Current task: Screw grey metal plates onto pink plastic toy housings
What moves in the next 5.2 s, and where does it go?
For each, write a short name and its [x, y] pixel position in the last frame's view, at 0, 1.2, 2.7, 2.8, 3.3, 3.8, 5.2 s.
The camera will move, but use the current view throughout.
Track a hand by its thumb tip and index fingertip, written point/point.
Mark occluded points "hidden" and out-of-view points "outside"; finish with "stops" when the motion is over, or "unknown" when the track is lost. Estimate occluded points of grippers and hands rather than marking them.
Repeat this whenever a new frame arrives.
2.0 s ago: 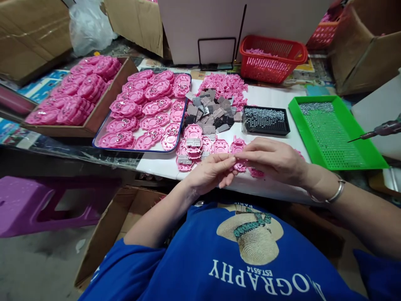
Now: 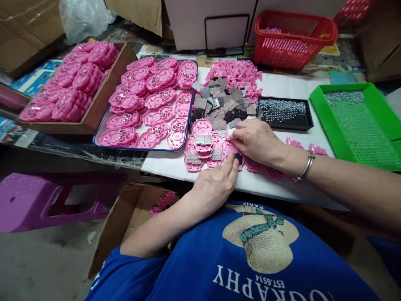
left hand: [224, 175]/[236, 161] [225, 173]/[235, 160] [225, 173]/[237, 161] [224, 173]/[236, 161] [226, 173]/[236, 163] [228, 174]/[236, 162] [234, 151]/[237, 149]

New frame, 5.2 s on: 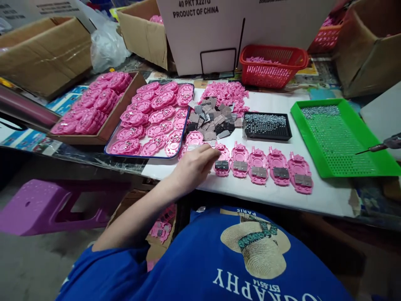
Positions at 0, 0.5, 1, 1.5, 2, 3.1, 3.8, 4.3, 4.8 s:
grey electric screwdriver: hidden hidden [395, 102] [370, 59] [358, 61] [399, 76] outside outside outside
left hand: [217, 158]/[221, 157] [229, 124]/[231, 124] [264, 173]/[269, 168] [283, 186]/[284, 172] [277, 183]/[285, 172] [289, 160]/[293, 144] [300, 169]/[297, 170] [306, 172]/[291, 171] [302, 173]/[294, 175]

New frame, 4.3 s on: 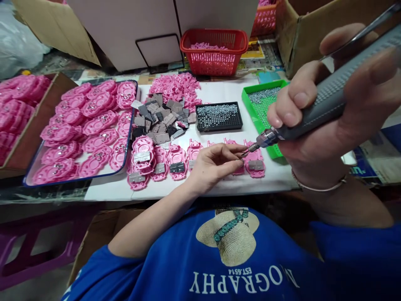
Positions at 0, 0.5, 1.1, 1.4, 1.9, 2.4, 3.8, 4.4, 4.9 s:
grey electric screwdriver: [335, 94] [340, 104] [339, 103] [339, 101] [323, 93] [303, 101] [345, 110] [321, 98] [309, 104]
left hand: [245, 164]/[234, 164] [243, 164]/[237, 168] [243, 163]/[236, 170] [243, 165]/[240, 172] [250, 176]/[253, 174] [251, 172]/[253, 171] [257, 166]/[257, 159] [253, 171]/[257, 159] [252, 172]/[257, 159]

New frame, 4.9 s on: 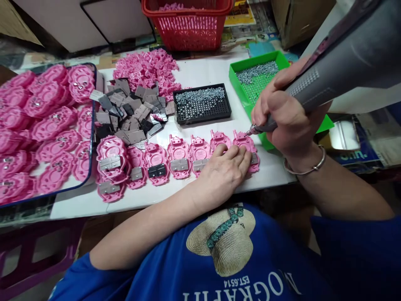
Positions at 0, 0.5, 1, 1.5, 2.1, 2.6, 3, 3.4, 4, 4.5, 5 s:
grey electric screwdriver: [320, 77] hidden outside outside outside [246, 50] [244, 60] outside outside outside [261, 39]
left hand: [244, 168]/[250, 152] [241, 172]/[247, 154] [223, 173]/[228, 159] [222, 171]/[228, 160] stops
right hand: [265, 98]/[277, 88] outside [211, 6]/outside [209, 13]/[227, 10] outside [200, 82]/[214, 53] [192, 100]/[216, 92] [217, 1]/outside [218, 17]/[234, 4] outside [213, 72]/[226, 47]

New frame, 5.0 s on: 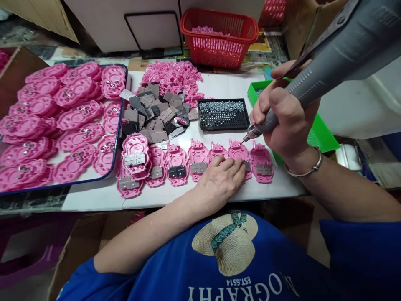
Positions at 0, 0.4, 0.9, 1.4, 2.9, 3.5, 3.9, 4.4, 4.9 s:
grey electric screwdriver: [313, 77] [304, 86] [329, 26] [293, 27] [262, 91] [252, 101] [265, 85] [294, 29] [289, 34]
left hand: [238, 176]/[244, 166] [240, 176]/[244, 166] [240, 176]/[244, 167] [225, 178]/[228, 168] [231, 182]/[230, 168] stops
right hand: [267, 94]/[276, 76] [258, 104]/[265, 96] [277, 41]/[289, 24] [256, 44]/[267, 37] [227, 102]/[237, 82] [218, 115]/[231, 96] [224, 105]/[230, 82] [255, 45]/[264, 37] [251, 52]/[260, 45]

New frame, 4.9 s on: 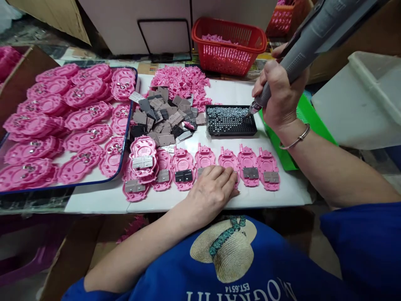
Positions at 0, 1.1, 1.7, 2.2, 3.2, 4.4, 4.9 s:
grey electric screwdriver: [304, 48] [291, 101] [320, 93] [373, 41] [304, 50] [302, 83] [280, 101]
pink toy housing with grey plate: [229, 161] [229, 161] [229, 161] [252, 168] [249, 167] stops
pink toy housing with grey plate: [205, 161] [205, 161] [205, 161] [205, 161] [226, 167] stops
left hand: [238, 189]/[238, 175] [240, 190]/[238, 175] [236, 187]/[237, 173] [249, 189]/[255, 172] [224, 187]/[230, 178] [231, 187]/[234, 178] [233, 187]/[233, 177]
right hand: [265, 63]/[274, 57] [244, 118]/[253, 96] [271, 105]/[276, 77] [320, 49]/[321, 33] [265, 65]/[271, 59] [263, 80]/[270, 65] [238, 115]/[248, 92]

